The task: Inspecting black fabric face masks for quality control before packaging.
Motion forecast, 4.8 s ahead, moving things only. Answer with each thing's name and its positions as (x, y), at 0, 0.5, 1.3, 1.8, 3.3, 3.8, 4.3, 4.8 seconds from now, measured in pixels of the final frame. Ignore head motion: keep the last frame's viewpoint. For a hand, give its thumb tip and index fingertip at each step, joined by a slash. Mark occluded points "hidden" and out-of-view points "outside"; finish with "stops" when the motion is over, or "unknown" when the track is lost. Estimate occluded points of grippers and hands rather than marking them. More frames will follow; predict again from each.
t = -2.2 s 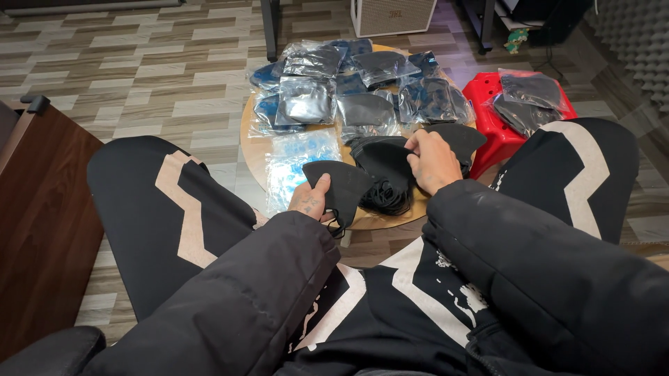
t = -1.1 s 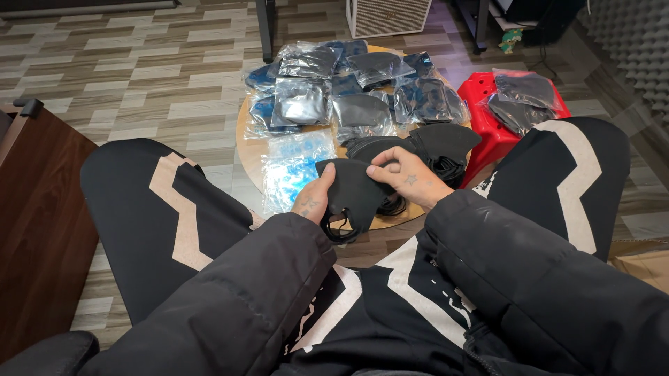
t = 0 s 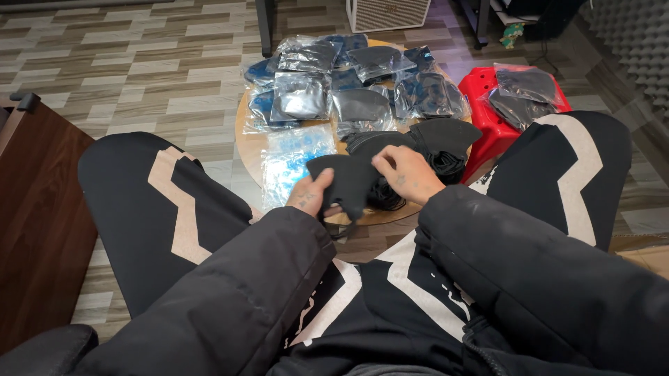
black fabric face mask: (376, 148) (376, 148) (383, 155) (353, 180) (356, 181) (333, 178) stops
black fabric face mask: hidden hidden hidden hidden hidden (376, 153) (377, 156) (387, 145)
left hand: (333, 168)/(328, 175) (324, 170)/(310, 175) (325, 172)/(313, 175) (334, 164)/(323, 165) (344, 151)/(342, 166) (324, 168)/(313, 172) stops
right hand: (378, 159)/(377, 166) (387, 178)/(387, 170) (411, 142)/(411, 137) (380, 163)/(377, 160) (373, 156)/(365, 167) (388, 173)/(390, 167) (401, 156)/(405, 145) (416, 131)/(416, 126)

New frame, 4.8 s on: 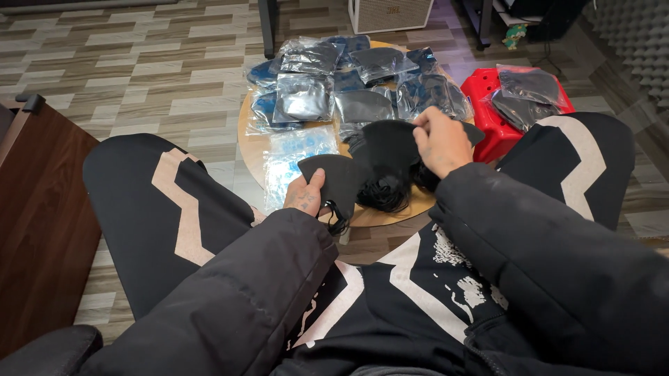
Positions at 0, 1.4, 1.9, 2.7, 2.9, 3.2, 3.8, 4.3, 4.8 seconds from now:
stack of black face masks: (334, 182) (358, 185) (357, 186) (338, 179) (338, 180) (339, 180) (335, 179) (338, 174) (353, 183)
black fabric face mask: (390, 146) (360, 183) (357, 184) (338, 177) (338, 178) (339, 178) (335, 177) hidden hidden
black fabric face mask: hidden hidden (380, 151) (380, 151) (380, 151) (380, 151) (386, 152) (354, 188) (357, 182)
left hand: (325, 168)/(312, 172) (337, 158)/(333, 169) (321, 148)/(342, 147) (330, 167)/(314, 172) (329, 168)/(314, 172) (329, 171)/(314, 173) (325, 166)/(312, 170) (338, 163)/(332, 166) (338, 150)/(335, 166)
right hand: (419, 132)/(419, 127) (377, 164)/(372, 178) (375, 167)/(365, 183) (393, 175)/(396, 172) (394, 177)/(395, 173) (397, 174)/(399, 168) (417, 142)/(415, 135) (380, 171)/(378, 166) (376, 164)/(381, 167)

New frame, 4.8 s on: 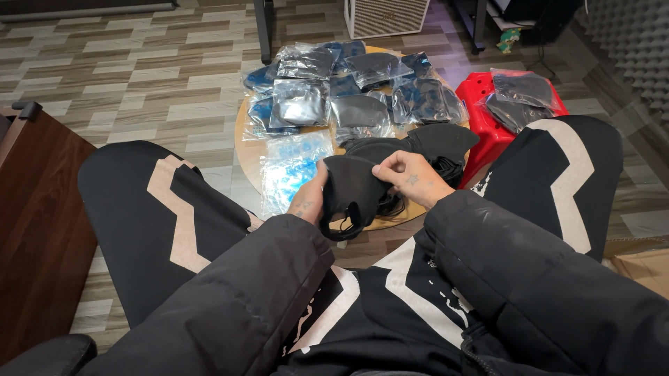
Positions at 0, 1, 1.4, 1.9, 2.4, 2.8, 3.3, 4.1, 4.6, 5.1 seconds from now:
stack of black face masks: (349, 189) (355, 186) (345, 189) (336, 189) (336, 190) (325, 183) (341, 186) (354, 192) (354, 187) (352, 193)
black fabric face mask: (353, 188) (355, 184) (345, 187) (336, 187) (336, 187) (325, 181) hidden hidden hidden hidden
black fabric face mask: hidden (373, 155) (373, 155) (373, 155) (373, 155) (383, 161) (351, 188) (355, 190) (353, 184) (351, 190)
left hand: (334, 157)/(331, 172) (321, 151)/(337, 152) (336, 179)/(329, 186) (331, 177)/(317, 183) (329, 177)/(315, 183) (316, 171)/(301, 176) (332, 176)/(322, 170) (348, 167)/(340, 171) (318, 152)/(333, 145) (343, 172)/(341, 175)
right hand: (372, 170)/(377, 173) (371, 163)/(365, 178) (378, 164)/(378, 169) (388, 183)/(389, 177) (393, 175)/(398, 168) (413, 148)/(412, 140) (377, 172)/(378, 166) (367, 166)/(368, 173) (369, 161)/(365, 179) (362, 160)/(360, 170)

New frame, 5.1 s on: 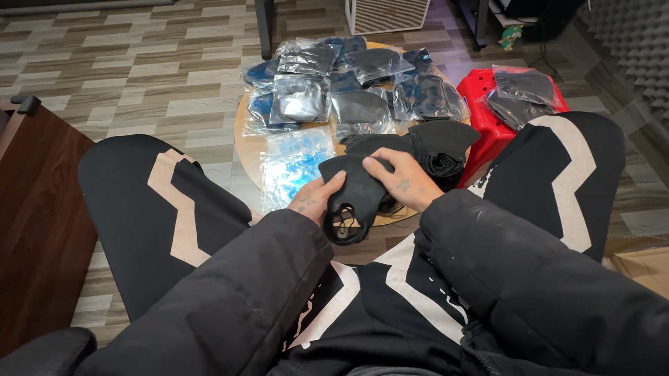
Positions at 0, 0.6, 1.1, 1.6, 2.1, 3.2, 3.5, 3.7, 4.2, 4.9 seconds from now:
stack of black face masks: (353, 189) (332, 183) (331, 183) (322, 177) (345, 187) (355, 183) (356, 186) (356, 185) (358, 185) (332, 184)
black fabric face mask: (353, 186) (332, 180) (331, 180) (322, 174) hidden hidden hidden hidden hidden hidden
black fabric face mask: (372, 145) (372, 145) (372, 145) (388, 151) (352, 186) (355, 180) (355, 182) (356, 181) (358, 181) (332, 180)
left hand: (345, 169)/(342, 171) (315, 169)/(301, 173) (317, 170)/(301, 172) (305, 167)/(290, 171) (332, 172)/(323, 164) (321, 147)/(336, 140) (318, 147)/(336, 145) (319, 147)/(336, 145) (331, 150)/(336, 158) (313, 175)/(297, 179)
right hand: (364, 156)/(361, 166) (386, 179)/(386, 172) (396, 158)/(398, 153) (420, 135)/(415, 129) (371, 165)/(374, 163) (374, 162)/(363, 174) (372, 164)/(362, 175) (373, 164)/(364, 175) (374, 159)/(368, 168) (383, 170)/(387, 168)

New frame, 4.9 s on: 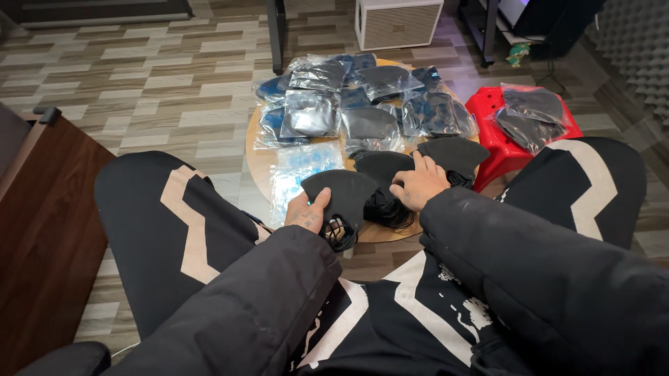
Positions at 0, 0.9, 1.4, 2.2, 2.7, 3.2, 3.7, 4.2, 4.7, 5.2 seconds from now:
stack of black face masks: (341, 198) (342, 199) (339, 195) (358, 199) (366, 200) (367, 202) (371, 203) (366, 203) (340, 196) (340, 196)
black fabric face mask: (380, 168) (388, 170) (409, 152) (367, 198) (370, 198) (369, 198) (373, 199) (367, 200) (340, 193) (341, 193)
left hand: (322, 189)/(306, 193) (332, 188)/(313, 189) (327, 186)/(311, 187) (355, 183)/(343, 180) (362, 179)/(350, 182) (331, 165)/(349, 161) (338, 165)/(355, 164) (361, 190)/(355, 192) (330, 185)/(309, 187) (332, 186)/(310, 186)
right hand: (392, 186)/(396, 184) (416, 161)/(416, 149) (440, 135)/(437, 129) (381, 183)/(385, 178) (384, 178)/(381, 186) (384, 180)/(372, 192) (384, 176)/(375, 192) (381, 170)/(379, 183) (388, 196)/(392, 188) (402, 175)/(402, 166)

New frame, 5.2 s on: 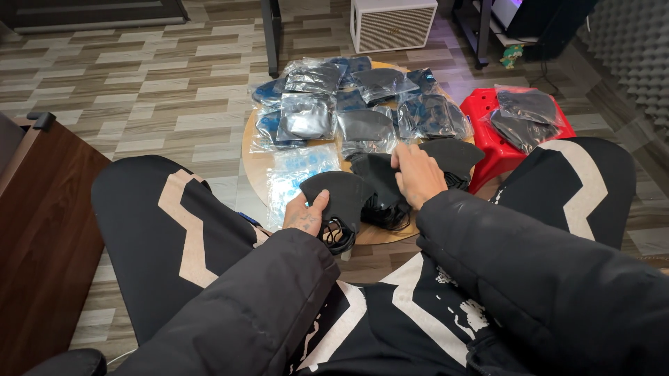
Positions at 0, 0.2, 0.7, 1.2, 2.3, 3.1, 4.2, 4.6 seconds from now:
stack of black face masks: (338, 198) (338, 199) (345, 203) (359, 203) (362, 203) (362, 204) (338, 201) (337, 200)
black fabric face mask: (377, 171) (383, 173) (362, 205) (366, 201) (365, 204) (364, 207) (337, 201) (337, 200)
left hand: (329, 188)/(308, 188) (330, 188)/(309, 187) (343, 187)/(333, 188) (353, 179)/(343, 184) (327, 167)/(343, 163) (332, 172)/(342, 175) (322, 189)/(306, 192) (326, 187)/(311, 190)
right hand: (399, 176)/(399, 167) (405, 164)/(402, 156) (374, 185)/(368, 177) (374, 181)/(377, 175) (371, 176)/(364, 189) (369, 175)/(366, 188) (398, 185)/(401, 173) (408, 163)/(407, 155)

